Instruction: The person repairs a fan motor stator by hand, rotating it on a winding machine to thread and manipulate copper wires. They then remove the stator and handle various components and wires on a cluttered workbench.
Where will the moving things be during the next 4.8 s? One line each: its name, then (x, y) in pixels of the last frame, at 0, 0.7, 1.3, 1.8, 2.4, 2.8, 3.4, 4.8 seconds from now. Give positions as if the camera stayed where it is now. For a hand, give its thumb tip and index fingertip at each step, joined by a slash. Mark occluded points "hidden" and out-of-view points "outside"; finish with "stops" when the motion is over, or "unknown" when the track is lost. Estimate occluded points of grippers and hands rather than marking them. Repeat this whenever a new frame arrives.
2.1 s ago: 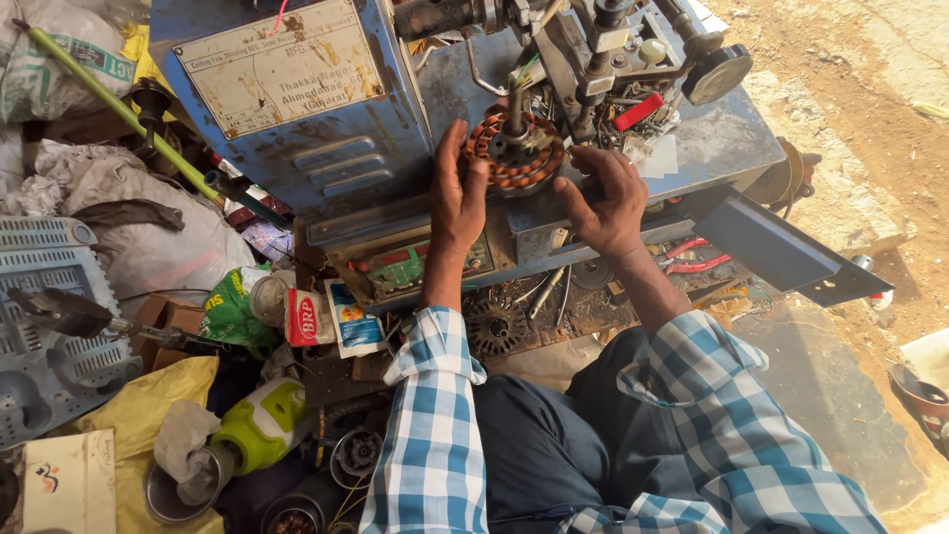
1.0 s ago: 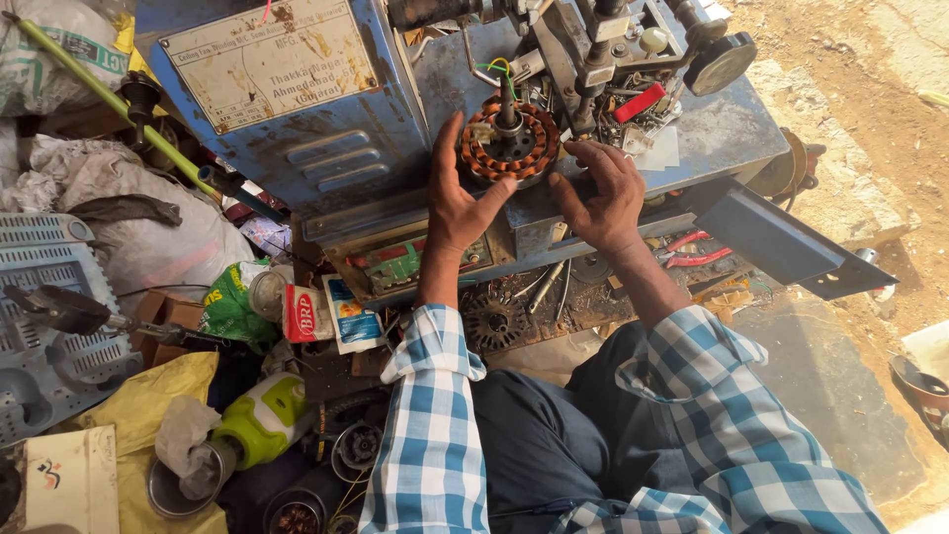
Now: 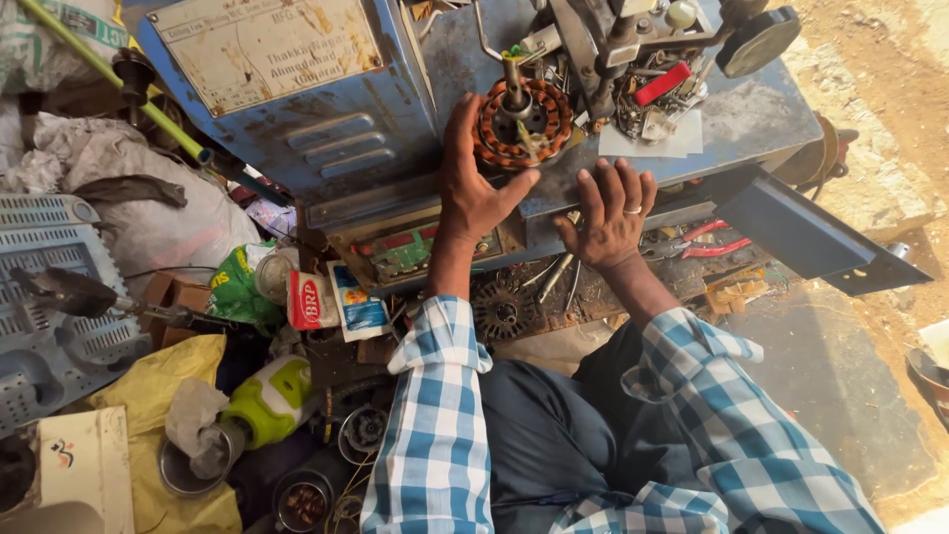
left hand: (533, 174)/(471, 99) (521, 163)/(469, 98) (508, 161)/(458, 108) (507, 153)/(461, 104) (522, 157)/(461, 101) (525, 156)/(463, 102) (497, 146)/(459, 101) (517, 152)/(465, 103)

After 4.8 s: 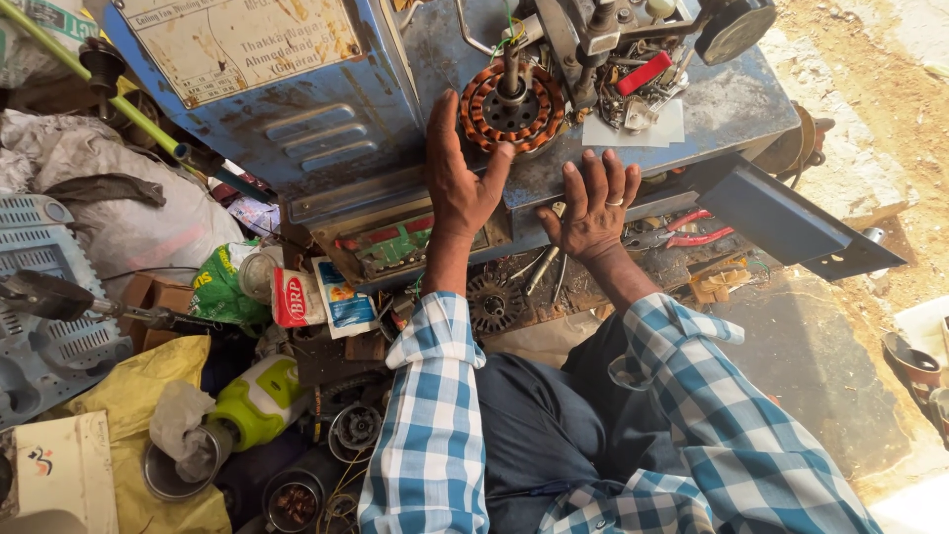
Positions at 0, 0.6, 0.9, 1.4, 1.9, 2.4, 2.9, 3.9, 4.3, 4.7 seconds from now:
left hand: (505, 145)/(451, 96) (487, 138)/(450, 96) (482, 138)/(450, 96) (485, 135)/(450, 97) (498, 141)/(450, 93) (501, 142)/(452, 93) (510, 145)/(466, 92) (470, 123)/(464, 81) (480, 109)/(491, 71) (462, 112)/(490, 91)
right hand: (537, 208)/(568, 164) (537, 208)/(566, 164) (538, 208)/(567, 164) (538, 208)/(567, 166) (537, 209)/(566, 165) (536, 208)/(566, 164) (536, 208)/(566, 165) (544, 211)/(572, 167) (514, 125)/(544, 66) (517, 106)/(580, 60)

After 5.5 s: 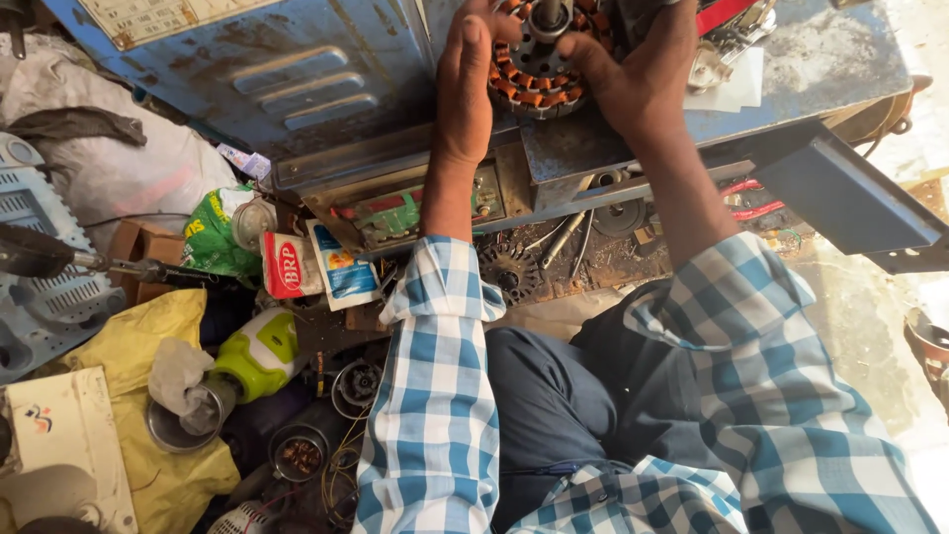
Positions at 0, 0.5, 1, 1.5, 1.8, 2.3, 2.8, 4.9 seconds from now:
left hand: (465, 32)/(515, 18) (478, 47)/outside (450, 36)/(522, 28) (442, 44)/(521, 31) (466, 45)/(519, 25) (480, 38)/outside (481, 36)/outside (506, 21)/(522, 3)
right hand: (553, 56)/outside (556, 91)/outside (551, 89)/outside (552, 87)/outside (554, 87)/outside (575, 31)/outside (555, 61)/outside unknown

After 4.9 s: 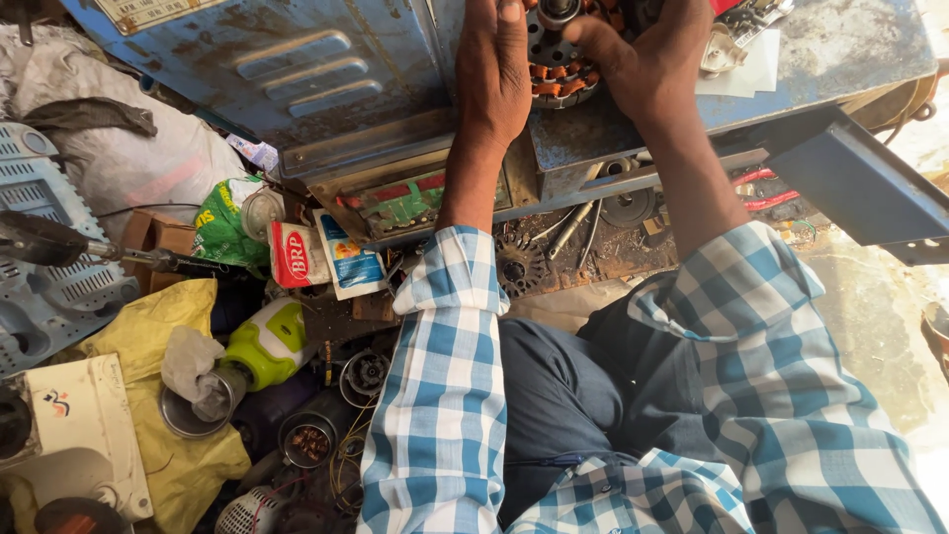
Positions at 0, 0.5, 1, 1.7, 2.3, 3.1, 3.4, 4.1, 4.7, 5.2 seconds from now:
copper-wound fan motor stator: (553, 46) (558, 45) (558, 44) (562, 28) (562, 32) outside (601, 3) (576, 23) stops
left hand: (509, 9)/outside (510, 13)/outside (513, 9)/outside (518, 2)/outside (523, 11)/outside outside outside (537, 2)/outside stops

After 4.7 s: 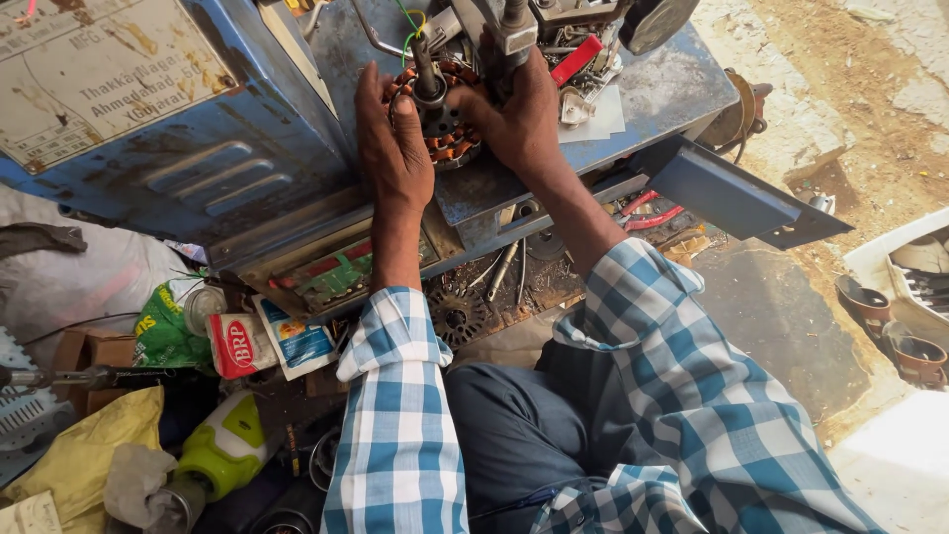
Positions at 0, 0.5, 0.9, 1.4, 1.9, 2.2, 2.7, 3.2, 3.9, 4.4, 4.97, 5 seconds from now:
left hand: (400, 105)/(371, 62) (402, 102)/(370, 62) (401, 105)/(373, 63) (405, 105)/(376, 63) (399, 110)/(397, 68) (376, 116)/(380, 70) (373, 112)/(380, 75) (371, 118)/(383, 72) (393, 113)/(400, 120) (391, 104)/(372, 73) (410, 100)/(399, 94) (407, 100)/(398, 95)
right hand: (447, 103)/(494, 35) (436, 118)/(493, 31) (437, 120)/(491, 32) (464, 86)/(494, 32) (456, 103)/(493, 36) (457, 100)/(491, 37) (462, 100)/(488, 41) (464, 97)/(487, 47) stops

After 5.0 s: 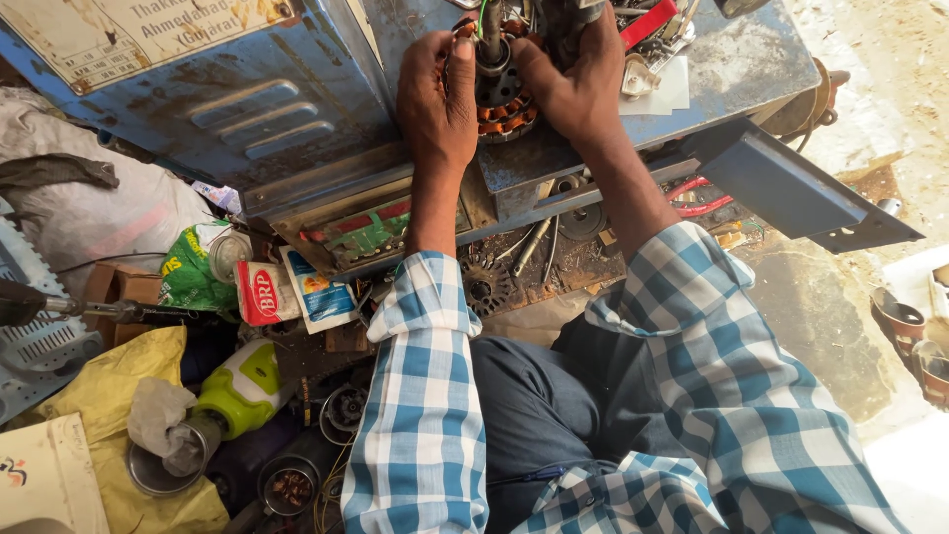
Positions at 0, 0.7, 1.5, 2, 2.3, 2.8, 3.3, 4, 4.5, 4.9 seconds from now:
left hand: (465, 46)/(453, 41) (456, 54)/(437, 21) stops
right hand: (521, 47)/outside (521, 56)/outside (498, 81)/outside (495, 79)/outside (495, 80)/outside (498, 73)/outside (496, 83)/outside (508, 56)/outside (507, 67)/outside (499, 74)/outside

